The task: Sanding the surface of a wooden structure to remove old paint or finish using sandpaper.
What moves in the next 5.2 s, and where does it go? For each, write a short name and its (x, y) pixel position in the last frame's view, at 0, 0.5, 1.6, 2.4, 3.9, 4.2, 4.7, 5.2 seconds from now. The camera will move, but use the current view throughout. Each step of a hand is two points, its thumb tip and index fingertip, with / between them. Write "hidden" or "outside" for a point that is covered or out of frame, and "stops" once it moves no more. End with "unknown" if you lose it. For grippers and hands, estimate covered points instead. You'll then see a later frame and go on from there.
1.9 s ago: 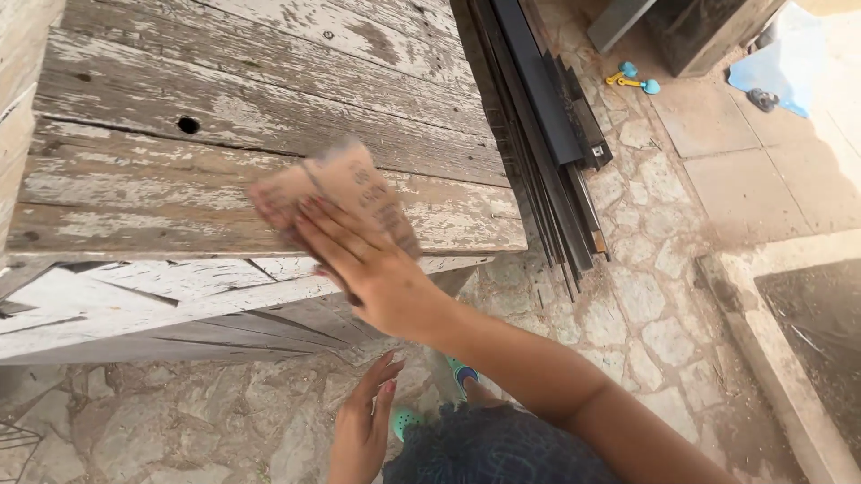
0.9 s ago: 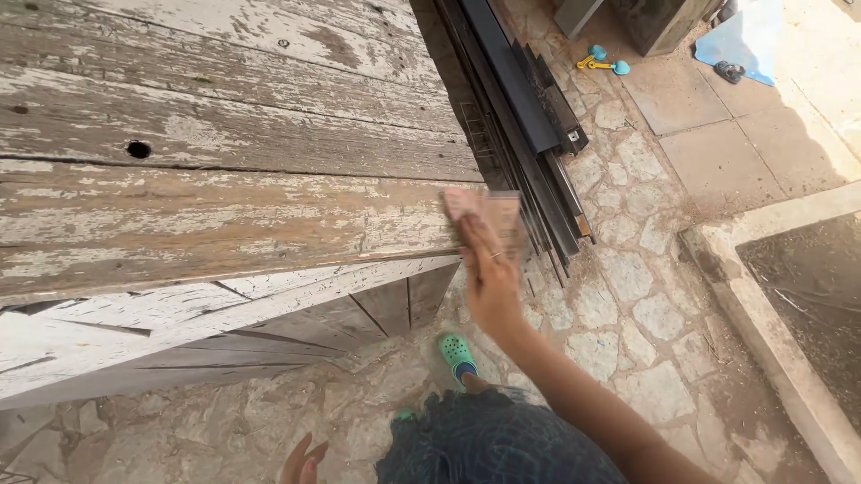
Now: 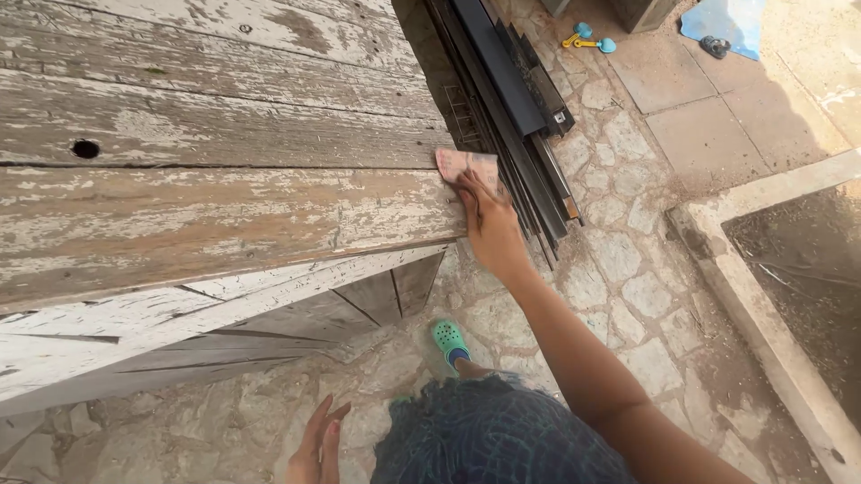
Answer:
folded sheet of sandpaper: (468, 179) (468, 180) (427, 191) (391, 188) (84, 194) (226, 205) (521, 139) (13, 211)
left hand: (336, 421)/(332, 396) (340, 399)/(333, 373) (340, 389)/(337, 372) (339, 409)/(342, 382) (359, 421)/(348, 378) (352, 437)/(345, 401) (318, 444)/(307, 414) (295, 468)/(274, 412)
right hand: (463, 196)/(456, 178) (461, 203)/(454, 177) (399, 217)/(393, 182) (366, 223)/(359, 185) (25, 291)/outside (239, 269)/(198, 225) (505, 172)/(499, 137) outside

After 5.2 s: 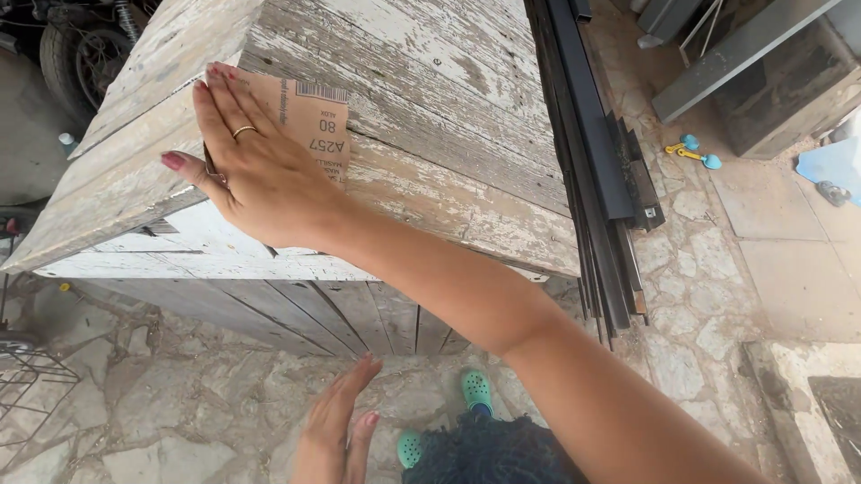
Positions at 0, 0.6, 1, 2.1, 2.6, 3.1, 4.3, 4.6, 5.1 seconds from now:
folded sheet of sandpaper: (285, 132) (511, 217) (691, 278) (554, 214) (487, 200) (652, 292) (648, 174) (540, 180) (534, 174)
left hand: (371, 412)/(365, 359) (410, 234)/(344, 166) (528, 286)/(481, 210) (500, 314)/(484, 293) (484, 347)/(465, 308) (445, 392)/(425, 349) (584, 273)/(549, 261) (568, 240)/(520, 240) (583, 218)/(532, 238)
right hand: (173, 165)/(196, 84) (509, 261)/(516, 209) (726, 276)/(695, 286) (541, 237)/(532, 210) (465, 241)/(457, 202) (662, 301)/(653, 329) (669, 187)/(648, 170) (561, 218)/(540, 197) (577, 204)/(543, 205)

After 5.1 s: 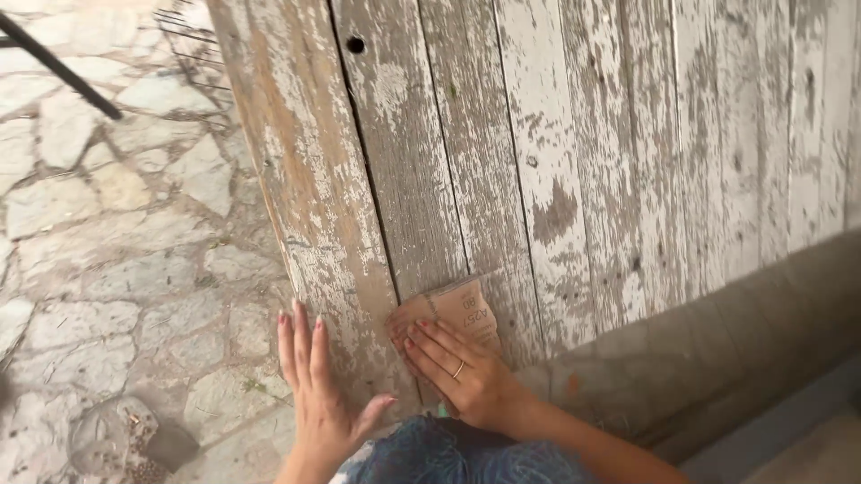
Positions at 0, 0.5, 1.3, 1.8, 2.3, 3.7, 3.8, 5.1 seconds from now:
folded sheet of sandpaper: (445, 324) (418, 73) (407, 136) hidden hidden outside (401, 7) (443, 160)
left hand: (394, 399)/(319, 326) outside outside outside outside (383, 483)/(337, 463) (385, 483)/(339, 464) outside/(341, 477)
right hand: (425, 393)/(410, 349) (410, 121)/(386, 95) (364, 161)/(374, 96) (311, 209)/(296, 160) (331, 66)/outside (333, 4)/outside (349, 37)/outside (405, 193)/(391, 154)

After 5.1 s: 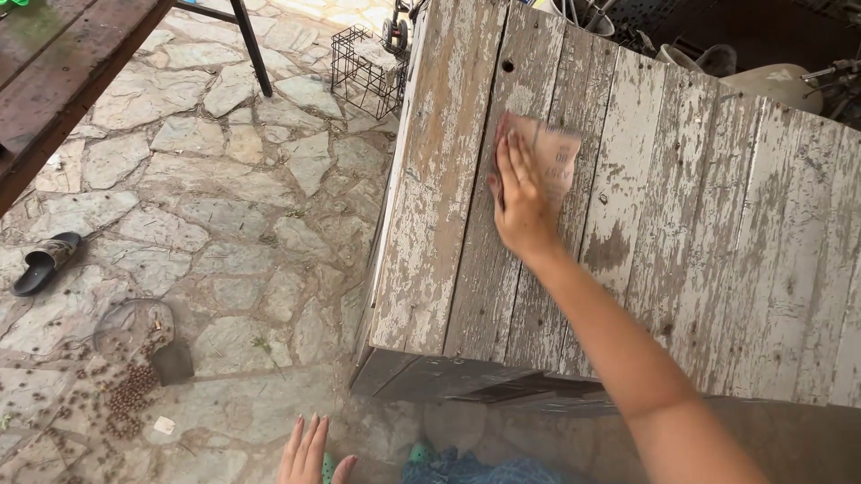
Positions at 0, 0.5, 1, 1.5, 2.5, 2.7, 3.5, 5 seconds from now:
folded sheet of sandpaper: (538, 161) (529, 176) (541, 160) (532, 209) (501, 316) (508, 256) (488, 345) (561, 121)
left hand: (354, 450)/(327, 417) (343, 454)/(313, 420) (354, 431)/(329, 382) (358, 407)/(343, 352) (336, 439)/(316, 385) (329, 440)/(303, 377) (311, 450)/(293, 388) (344, 457)/(312, 422)
right hand: (498, 178)/(503, 142) (503, 197)/(498, 162) (504, 172)/(509, 137) (496, 227)/(498, 193) (468, 328)/(474, 296) (462, 270)/(476, 239) (450, 361)/(456, 332) (536, 139)/(532, 101)

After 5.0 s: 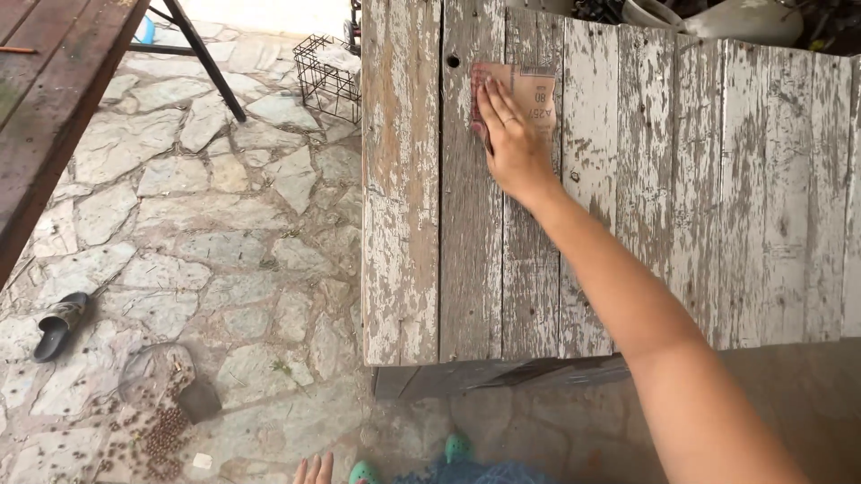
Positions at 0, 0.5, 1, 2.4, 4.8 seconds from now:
folded sheet of sandpaper: (514, 106) (495, 92) (487, 65) (480, 158) (502, 303)
right hand: (493, 129)/(481, 91) (463, 116)/(456, 82) (479, 104)/(450, 61) (457, 176)/(438, 149) (508, 317)/(486, 317)

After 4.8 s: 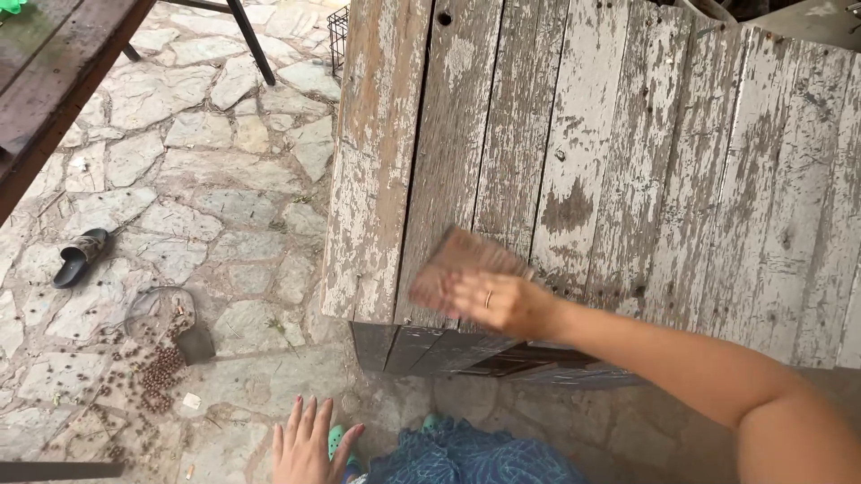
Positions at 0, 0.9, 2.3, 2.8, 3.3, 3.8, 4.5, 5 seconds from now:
folded sheet of sandpaper: (468, 272) (468, 30) (512, 375) (409, 357) (370, 297) (410, 262) (423, 256) (422, 255)
left hand: (363, 431)/(331, 400) (385, 444)/(347, 413) (363, 428)/(342, 382) (422, 412)/(424, 374) (393, 319)/(387, 292) (424, 281)/(440, 236) (455, 279)/(458, 226) (452, 281)/(458, 228)
right hand: (473, 287)/(449, 283) (429, 45)/(428, 2) (514, 391)/(520, 403) (453, 349)/(450, 368) (480, 343)/(457, 341) (537, 340)/(515, 336) (581, 333)/(562, 325) (582, 335)/(564, 326)

